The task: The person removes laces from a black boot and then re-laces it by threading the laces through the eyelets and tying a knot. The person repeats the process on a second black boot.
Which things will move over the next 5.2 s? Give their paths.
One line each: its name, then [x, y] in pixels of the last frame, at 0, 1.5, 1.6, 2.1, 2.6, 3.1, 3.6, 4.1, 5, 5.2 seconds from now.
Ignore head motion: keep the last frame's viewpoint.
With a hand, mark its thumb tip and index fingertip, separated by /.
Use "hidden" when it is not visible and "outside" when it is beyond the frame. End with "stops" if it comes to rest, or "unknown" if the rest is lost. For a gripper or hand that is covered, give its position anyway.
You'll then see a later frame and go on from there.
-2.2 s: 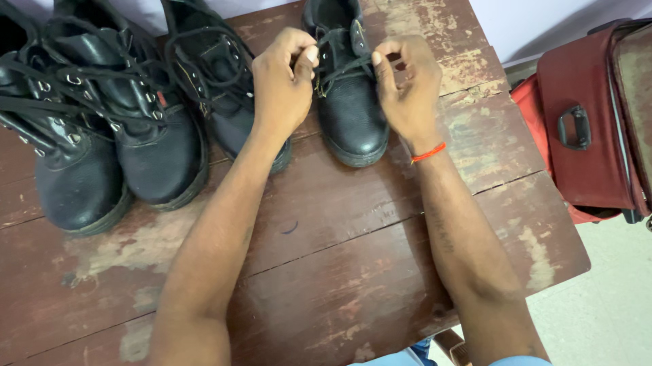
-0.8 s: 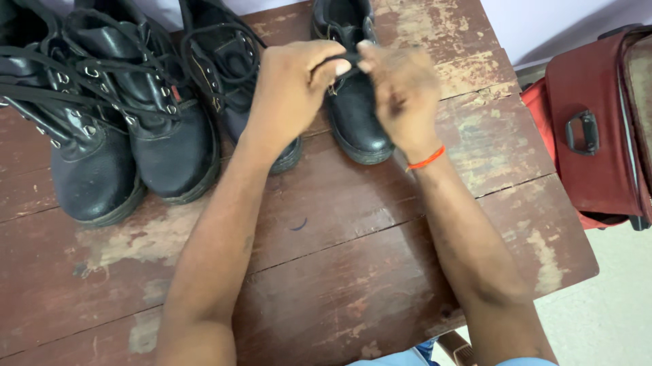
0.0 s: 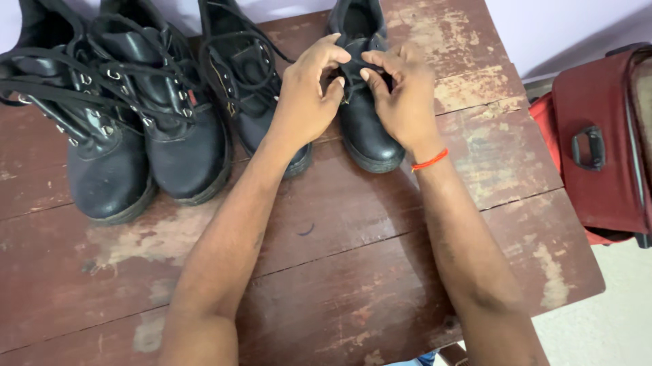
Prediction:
black shoelace: [354, 67] [345, 69] [345, 69] [322, 53] [339, 63] [360, 69] [357, 75] [361, 72] stops
left hand: [339, 80]/[342, 53] [307, 55]/[298, 20] [330, 69]/[328, 33] [252, 25]/[248, 18] [314, 63]/[316, 39] [321, 71]/[333, 55] [314, 86]/[351, 49] [311, 78]/[327, 59] [329, 79]/[326, 67] [330, 77]/[322, 80]
right hand: [365, 67]/[367, 52] [377, 77]/[349, 39] [376, 80]/[345, 41] [366, 82]/[355, 33] [352, 84]/[366, 40] [385, 66]/[387, 57] [376, 56]/[372, 23] [400, 49]/[392, 28] [395, 72]/[391, 55] [398, 71]/[396, 51]

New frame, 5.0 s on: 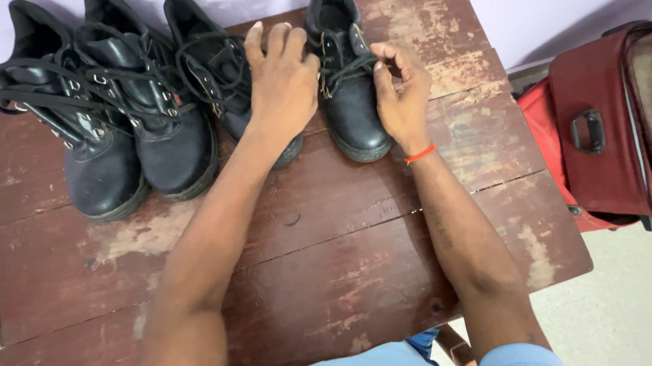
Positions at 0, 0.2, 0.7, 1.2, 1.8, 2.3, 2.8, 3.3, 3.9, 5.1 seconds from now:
black shoelace: [346, 68] [347, 68] [358, 61] [375, 51] [369, 65] stops
left hand: [316, 74]/[313, 64] [315, 72]/[309, 76] [334, 35]/[341, 26] [362, 42]/[368, 2] [348, 53]/[345, 50] [354, 51]/[353, 40] [359, 53]/[360, 38] [352, 52]/[358, 49] stops
right hand: [381, 65]/[375, 49] [383, 64]/[380, 45] [382, 53]/[389, 16] [365, 58]/[370, 24] [380, 51]/[384, 45] [384, 48]/[385, 40] [384, 44]/[385, 41] [382, 51]/[375, 37] stops

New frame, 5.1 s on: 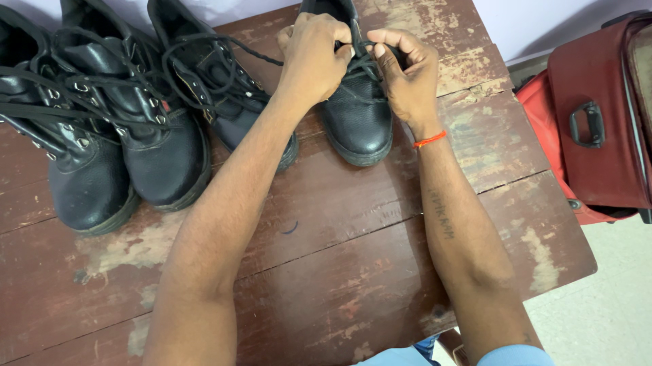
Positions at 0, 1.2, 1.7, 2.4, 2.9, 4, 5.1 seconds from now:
black shoelace: [366, 61] [356, 68] [321, 66] [336, 61] [363, 58] [362, 63] [324, 56]
left hand: [349, 51]/[353, 47] [334, 70]/[331, 54] [233, 18]/[265, 34] [312, 45]/[333, 26] [344, 77]/[334, 87] [352, 50]/[352, 37] [233, 2]/outside
right hand: [377, 47]/[370, 36] [402, 22]/[395, 7] [380, 35]/[368, 20] [344, 72]/[343, 18] [439, 6]/outside [373, 43]/[370, 36] [370, 59]/[351, 34]

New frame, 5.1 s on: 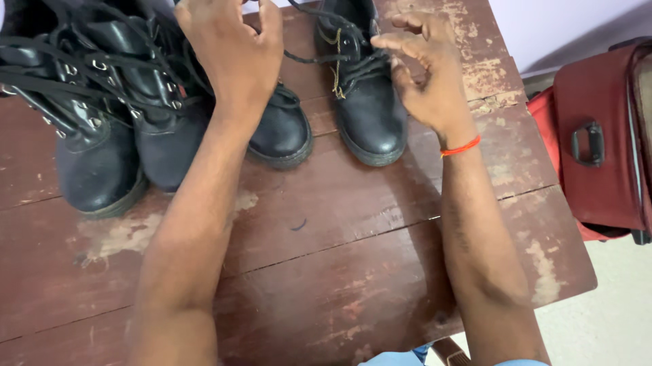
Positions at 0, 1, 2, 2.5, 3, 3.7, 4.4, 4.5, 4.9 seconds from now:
black low-cut work boot: [363, 81] [360, 85] [361, 85] [364, 85] [363, 80] [362, 81] [370, 94] stops
black shoelace: [348, 59] [360, 65] [350, 66] [327, 47] [352, 59] [377, 72] [381, 81] stops
left hand: outside [344, 70]/[333, 65] [336, 62]/[333, 25] [285, 26]/[281, 33] unknown
right hand: [393, 65]/[378, 39] [383, 50]/[383, 36] [353, 52]/[352, 41] [350, 66]/[342, 32] [326, 75]/[321, 58] [473, 19]/[475, 9] [401, 41]/[403, 39] stops

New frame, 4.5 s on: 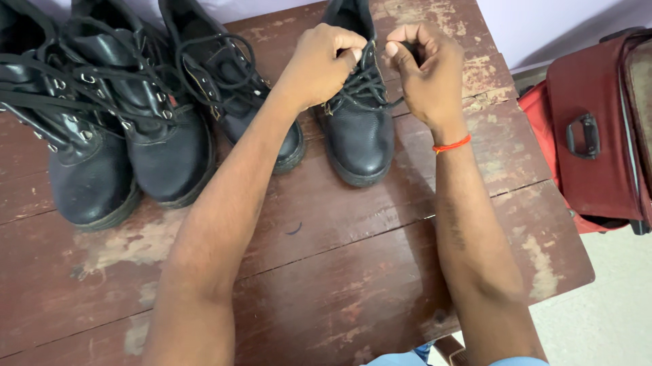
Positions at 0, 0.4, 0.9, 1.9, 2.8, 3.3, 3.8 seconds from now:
right hand: [389, 44]/[390, 42] [385, 45]/[388, 42] [377, 53]/[379, 47] [376, 78]/[363, 43] [395, 56]/[388, 45] [380, 32]/[375, 9] [419, 17]/[416, 8]

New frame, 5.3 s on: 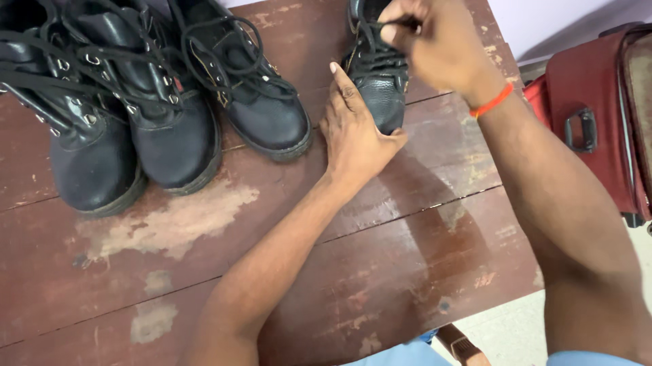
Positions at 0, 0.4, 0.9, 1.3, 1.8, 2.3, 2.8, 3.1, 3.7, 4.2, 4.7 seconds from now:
black low-cut work boot: [377, 63] [377, 63] [373, 76] stops
black shoelace: [375, 51] [378, 49] [377, 49] [374, 50] [374, 52] [375, 48] [383, 50] [378, 52] [383, 58] [388, 54] [391, 54]
left hand: [401, 132]/[330, 65] [404, 133]/[327, 68] [349, 54]/[333, 20] [346, 44]/[339, 46] [347, 28]/[339, 26] outside [366, 18]/[375, 1] [364, 22]/[372, 22] [390, 34]/[387, 27] [393, 37]/[391, 34] [392, 36]/[392, 31]
right hand: [383, 38]/[383, 32] [398, 42]/[382, 30] [419, 38]/[413, 8] [412, 24]/[407, 13] [429, 2]/outside [431, 6]/outside [433, 17]/[435, 14] [396, 36]/[401, 51] [405, 43]/[407, 48] [401, 37]/[405, 57] [406, 39]/[410, 59]

